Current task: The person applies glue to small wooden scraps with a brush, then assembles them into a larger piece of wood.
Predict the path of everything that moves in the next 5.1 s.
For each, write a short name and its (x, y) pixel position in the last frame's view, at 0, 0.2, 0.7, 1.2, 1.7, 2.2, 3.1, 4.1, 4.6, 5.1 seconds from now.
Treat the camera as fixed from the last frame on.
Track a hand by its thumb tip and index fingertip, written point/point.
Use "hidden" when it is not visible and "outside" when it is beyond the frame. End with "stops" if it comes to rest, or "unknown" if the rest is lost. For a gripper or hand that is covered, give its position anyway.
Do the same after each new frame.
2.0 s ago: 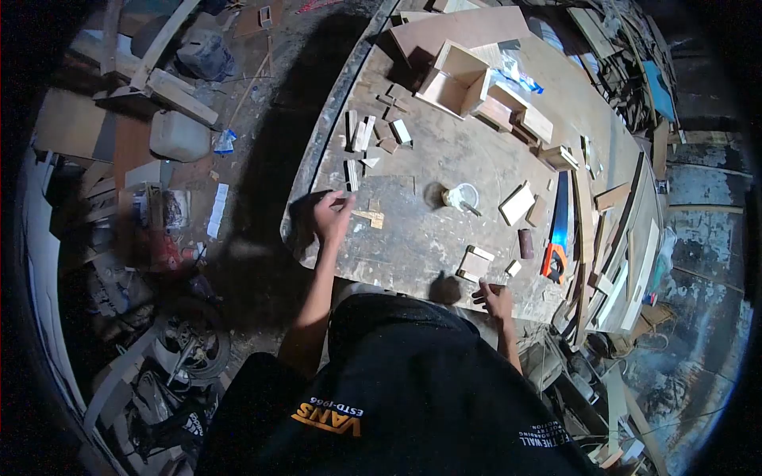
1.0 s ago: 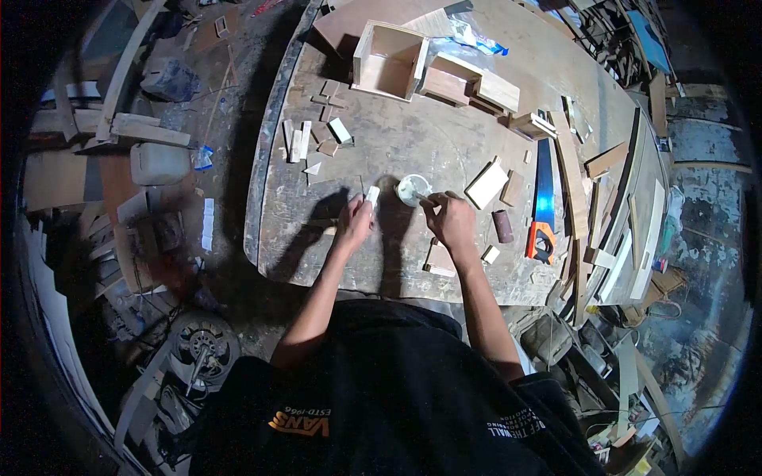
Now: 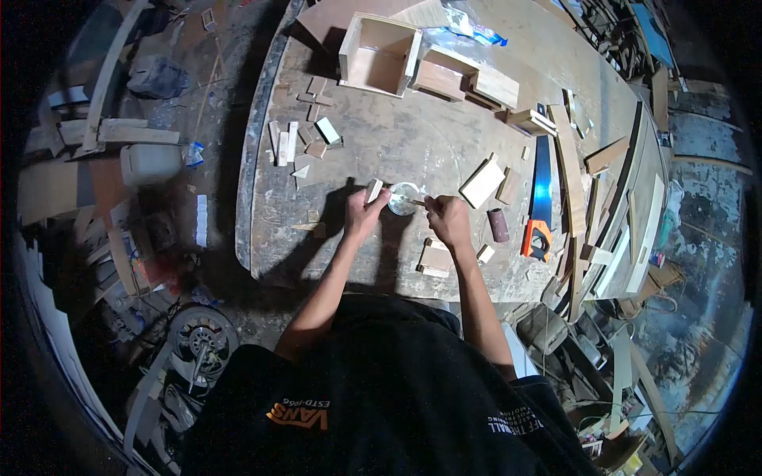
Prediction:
small pale plywood strip: (374, 192) (376, 190) (371, 194) (386, 247) (447, 303) (501, 317) (492, 323) (493, 321) (497, 323) (491, 309)
wooden glue applicator stick: (418, 203) (420, 204) (426, 207) (465, 234) (496, 268) (527, 283) (525, 283) (543, 283) (527, 280) (534, 289)
left hand: (387, 192)/(386, 196) (389, 193)/(388, 195) (380, 187)/(383, 195) (382, 245)/(404, 248) (440, 301)/(460, 287) (502, 319)/(515, 292) (491, 321)/(505, 302) (491, 321)/(509, 297) (496, 324)/(515, 297) (492, 316)/(500, 274)
right hand: (427, 202)/(435, 213) (430, 202)/(437, 216) (447, 211)/(442, 222) (484, 262)/(474, 246) (529, 310)/(524, 298) (557, 317)/(559, 308) (558, 317)/(571, 313) (575, 320)/(576, 312) (570, 313)/(567, 307) (577, 314)/(567, 312)

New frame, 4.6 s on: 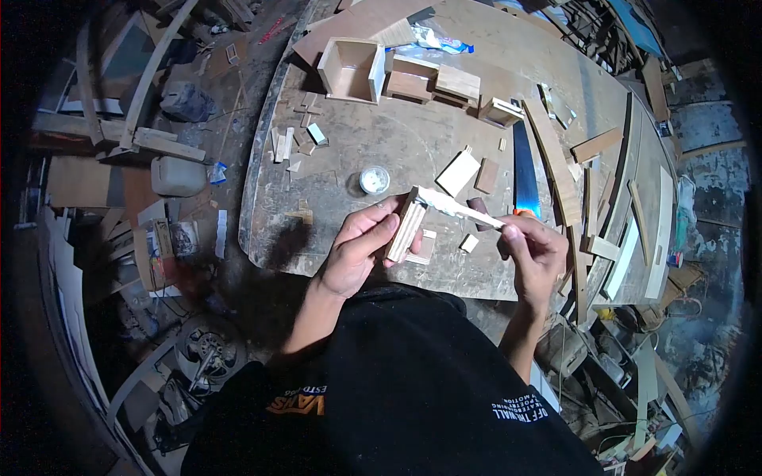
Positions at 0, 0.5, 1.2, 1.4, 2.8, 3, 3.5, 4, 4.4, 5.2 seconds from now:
small pale plywood strip: (406, 226) (405, 218) (408, 217) (406, 211) (404, 200) (403, 198) (401, 197) (403, 196) (397, 196) (385, 199)
wooden glue applicator stick: (460, 208) (475, 224) (458, 220) (448, 226) (446, 243) (456, 241) (462, 224) (445, 233) stops
left hand: (393, 214)/(422, 200) (392, 210)/(409, 184) (386, 211)/(410, 195) (383, 204)/(409, 194) (381, 196)/(409, 184) (382, 194)/(409, 185) (379, 188)/(408, 182) (380, 192)/(409, 186) (374, 198)/(398, 185) (364, 201)/(388, 188)
right hand: (506, 227)/(500, 221) (522, 235)/(511, 236) (496, 241)/(493, 229) (488, 244)/(489, 227) (492, 233)/(476, 253) (507, 231)/(486, 255) (503, 240)/(497, 237) (488, 246)/(489, 231) (484, 243)/(482, 230) (484, 246)/(480, 236)

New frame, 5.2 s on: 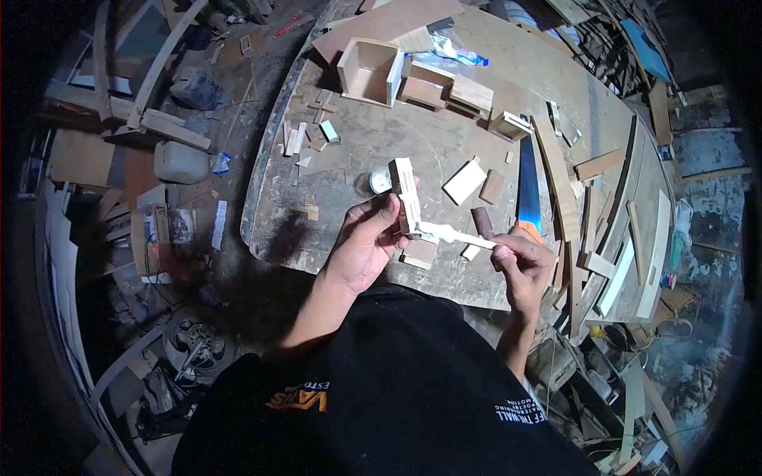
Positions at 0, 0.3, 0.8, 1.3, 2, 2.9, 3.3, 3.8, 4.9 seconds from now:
small pale plywood strip: (406, 196) (399, 196) (420, 205) (430, 210) (419, 202) (333, 198) (374, 209) (442, 240) (434, 255)
wooden glue applicator stick: (457, 236) (457, 234) (460, 224) (459, 226) (465, 220) (398, 181) (388, 188) stops
left hand: (387, 196)/(408, 187) (384, 200)/(405, 180) (402, 206)/(417, 199) (407, 210)/(425, 205) (397, 206)/(416, 197) (331, 203)/(329, 195) (381, 213)/(369, 206) (441, 248)/(439, 240) (389, 252)/(383, 244)
right hand: (496, 249)/(492, 240) (496, 246)/(492, 244) (510, 235)/(489, 256) (497, 251)/(494, 246) (508, 243)/(507, 235) (410, 180)/(418, 184) (429, 186)/(434, 187) (449, 238)/(451, 245) (439, 251)/(449, 253)

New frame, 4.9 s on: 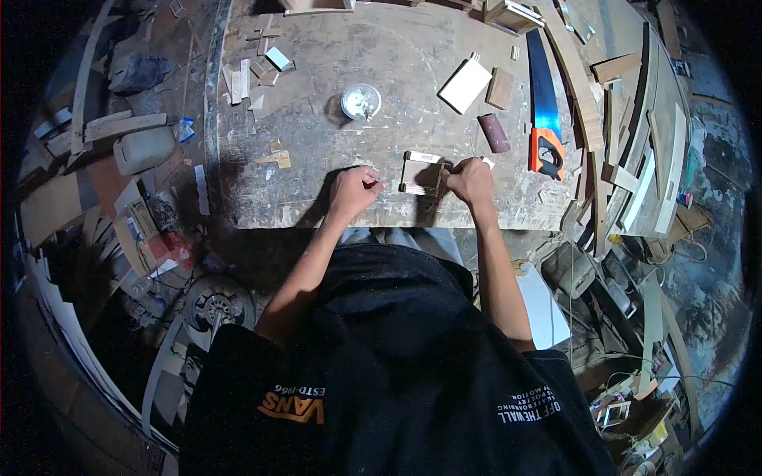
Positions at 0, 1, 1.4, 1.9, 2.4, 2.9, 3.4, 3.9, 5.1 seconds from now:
right hand: (446, 174)/(459, 174) (439, 171)/(455, 174) (451, 168)/(462, 179) (446, 186)/(448, 188) stops

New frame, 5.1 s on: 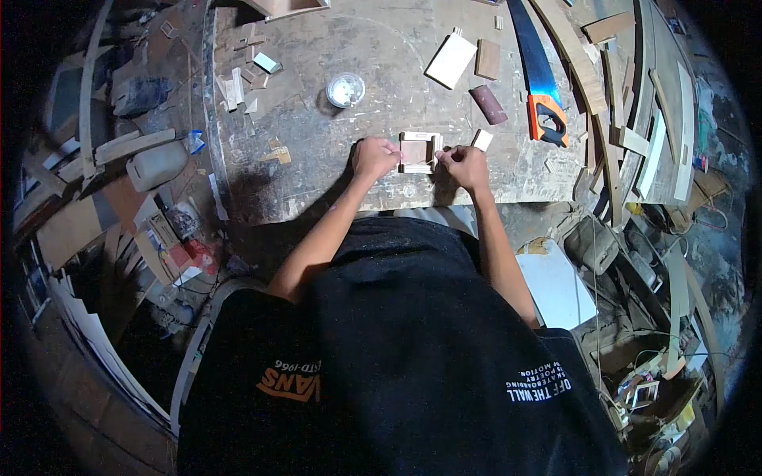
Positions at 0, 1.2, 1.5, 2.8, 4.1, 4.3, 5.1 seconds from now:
small pale plywood strip: (437, 151) (403, 153) stops
right hand: (439, 153)/(449, 159) (412, 155)/(426, 154) (406, 158)/(423, 157) (397, 163)/(407, 152) (445, 150)/(445, 147) stops

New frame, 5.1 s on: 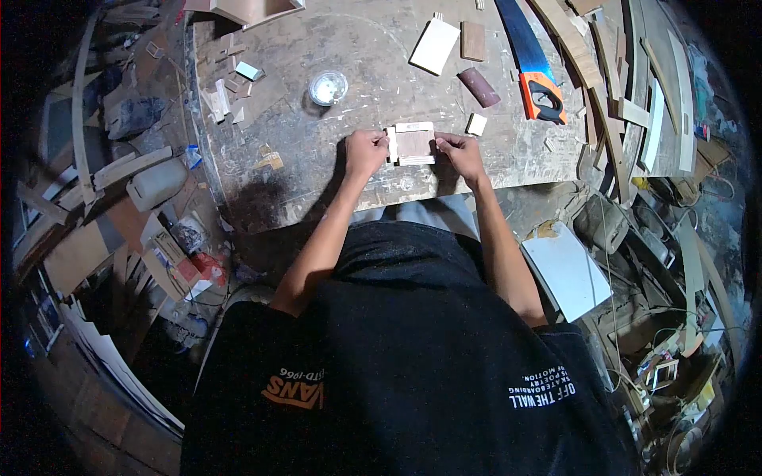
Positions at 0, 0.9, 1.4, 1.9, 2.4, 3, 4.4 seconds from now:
small wooden panel with pale edge rails: (414, 143) (426, 143) (439, 142) (442, 142) (444, 145) (439, 156) (432, 144)
left hand: (387, 140)/(385, 137) (395, 137)/(391, 132) (398, 134)/(393, 124) (400, 135)/(393, 124) (401, 137)/(394, 127) (391, 149)/(387, 141) (384, 152)/(373, 127)
right hand: (437, 140)/(434, 136) (445, 138)/(444, 139) (462, 135)/(460, 135) (467, 136)/(464, 136) (471, 138)/(466, 136) (467, 147)/(464, 144) (455, 134)/(462, 110)

